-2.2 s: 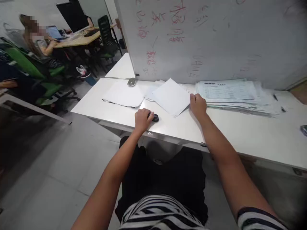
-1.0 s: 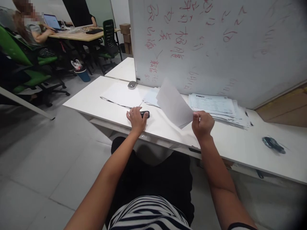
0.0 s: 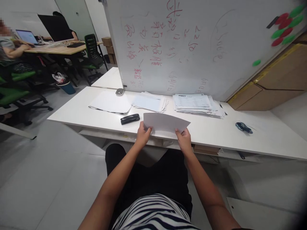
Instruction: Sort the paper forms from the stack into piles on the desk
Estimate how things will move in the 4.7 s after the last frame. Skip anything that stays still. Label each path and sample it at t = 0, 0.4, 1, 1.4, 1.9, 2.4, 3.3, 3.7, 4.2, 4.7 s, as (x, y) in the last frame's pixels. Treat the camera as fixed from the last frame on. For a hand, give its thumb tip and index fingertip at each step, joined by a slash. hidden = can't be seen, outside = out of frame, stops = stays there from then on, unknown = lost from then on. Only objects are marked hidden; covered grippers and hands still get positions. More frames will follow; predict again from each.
black stapler: (130, 119) (132, 118) (137, 124) (138, 124) (136, 125) (136, 124) (136, 125) (134, 124) (137, 125) (139, 122)
set of white paper forms: (166, 124) (168, 133) (157, 135) (156, 134) (157, 135) (154, 137) (154, 138) (153, 139) (154, 138) (167, 135)
left hand: (151, 127)/(149, 123) (138, 119)/(134, 113) (140, 126)/(138, 122) (142, 112)/(141, 117) (146, 114)/(143, 111) (145, 114)/(140, 111) (146, 113)/(143, 105) (143, 113)/(140, 107) (140, 107)/(140, 107) (141, 122)/(137, 121)
right hand: (176, 129)/(177, 126) (180, 140)/(181, 136) (169, 139)/(170, 134) (168, 138)/(168, 134) (167, 140)/(168, 135) (166, 147)/(166, 146) (166, 149)/(165, 143) (159, 150)/(159, 144) (157, 151)/(159, 143) (178, 146)/(174, 141)

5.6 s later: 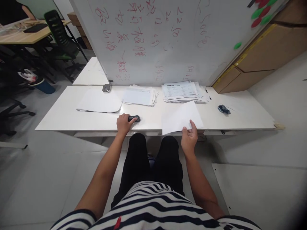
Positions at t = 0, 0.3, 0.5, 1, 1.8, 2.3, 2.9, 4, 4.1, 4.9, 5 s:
set of white paper forms: (181, 118) (179, 101) (177, 90) stops
set of pale blue and white paper forms: (137, 96) (137, 96) (137, 96) (137, 96) (141, 96) (154, 116) (162, 117) (162, 119) (169, 117) (195, 131) (189, 132)
left hand: (135, 118)/(130, 118) (136, 118)/(130, 118) (135, 118)/(130, 119) (135, 118)/(130, 119) (134, 118)/(129, 118) (136, 119)/(133, 112) (147, 120)/(147, 120) (147, 119)/(147, 115) (147, 117)/(147, 110) (145, 105)/(145, 99) (142, 107)/(141, 100)

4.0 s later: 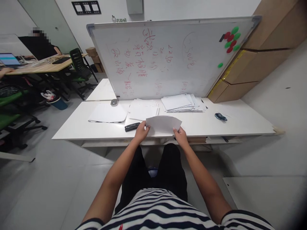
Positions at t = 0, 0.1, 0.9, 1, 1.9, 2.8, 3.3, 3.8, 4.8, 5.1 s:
set of pale blue and white paper forms: (163, 125) (169, 123) (194, 136) (189, 137) (151, 140) (151, 140) (159, 138) (172, 128) (174, 101) (174, 101)
left hand: (149, 126)/(150, 122) (150, 124)/(149, 119) (147, 114)/(148, 109) (145, 116)/(144, 110) (137, 130)/(135, 128) (140, 118)/(139, 122) (140, 128)/(136, 126) (140, 126)/(136, 124) stops
right hand: (174, 128)/(173, 125) (180, 129)/(179, 127) (201, 149)/(200, 150) (195, 148)/(195, 147) (162, 141)/(161, 138) (162, 142)/(162, 141) (171, 140)/(170, 140) (185, 133)/(184, 132) (150, 111)/(157, 106) (151, 111)/(156, 108)

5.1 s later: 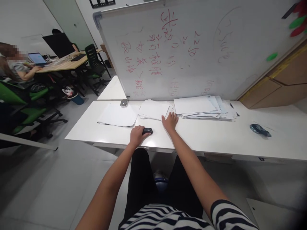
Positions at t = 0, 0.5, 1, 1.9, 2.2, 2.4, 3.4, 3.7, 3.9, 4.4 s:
set of white paper forms: (153, 110) (153, 110) (153, 110) (152, 110) (152, 111) (153, 114) (173, 164) (179, 155) (183, 138) (173, 138)
left hand: (150, 133)/(144, 129) (149, 133)/(145, 129) (149, 133)/(145, 129) (149, 132)/(145, 129) (149, 132)/(145, 129) (149, 133)/(145, 129) (158, 158)/(157, 156) (163, 156)/(164, 149) (162, 141)/(163, 135) (156, 141)/(156, 138)
right hand: (164, 116)/(170, 112) (164, 116)/(164, 114) (164, 117)/(165, 113) (165, 117)/(166, 111) (165, 119)/(164, 111) (164, 118)/(161, 111) (191, 173)/(188, 168) (195, 166)/(193, 163) (197, 148)/(196, 145) (188, 148)/(186, 147)

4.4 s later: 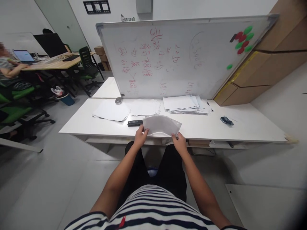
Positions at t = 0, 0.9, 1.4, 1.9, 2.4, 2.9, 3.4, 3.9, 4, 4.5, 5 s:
set of white paper forms: (162, 125) (154, 132) (148, 136) (147, 134) (154, 133) (158, 129) (168, 97) (166, 93) stops
left hand: (148, 129)/(148, 127) (139, 126)/(138, 122) (141, 121)/(140, 120) (144, 118)/(142, 115) (134, 120)/(136, 124) (135, 120)/(135, 124) (135, 119)/(135, 124) (133, 118)/(134, 122) stops
right hand: (173, 134)/(172, 134) (168, 139)/(166, 139) (161, 142)/(159, 142) (160, 143)/(159, 143) (173, 139)/(171, 140) (179, 140)/(178, 138) (189, 102)/(189, 104) (160, 110)/(161, 107) (164, 109)/(165, 108) (164, 108)/(165, 105) (168, 106)/(171, 102)

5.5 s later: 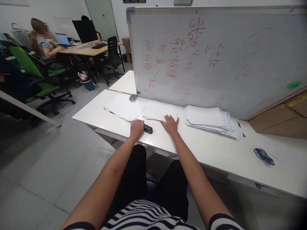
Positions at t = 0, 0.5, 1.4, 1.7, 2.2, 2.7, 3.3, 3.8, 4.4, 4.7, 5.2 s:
set of white paper forms: (159, 111) (159, 113) (159, 110) (185, 114) (176, 157) (168, 162) (167, 160) (171, 141) (169, 156) (167, 157) (165, 156)
left hand: (143, 121)/(143, 125) (143, 121)/(143, 125) (143, 121)/(143, 125) (142, 121)/(142, 124) (148, 143)/(161, 148) (154, 150)/(158, 150) (154, 154)/(154, 149) (157, 138)/(157, 134) (150, 136)/(152, 135) (149, 132)/(150, 126) (149, 135)/(150, 129)
right hand: (162, 121)/(164, 117) (165, 122)/(164, 118) (167, 117)/(166, 116) (180, 135)/(179, 132) (177, 174)/(176, 171) (181, 180)/(176, 166) unknown

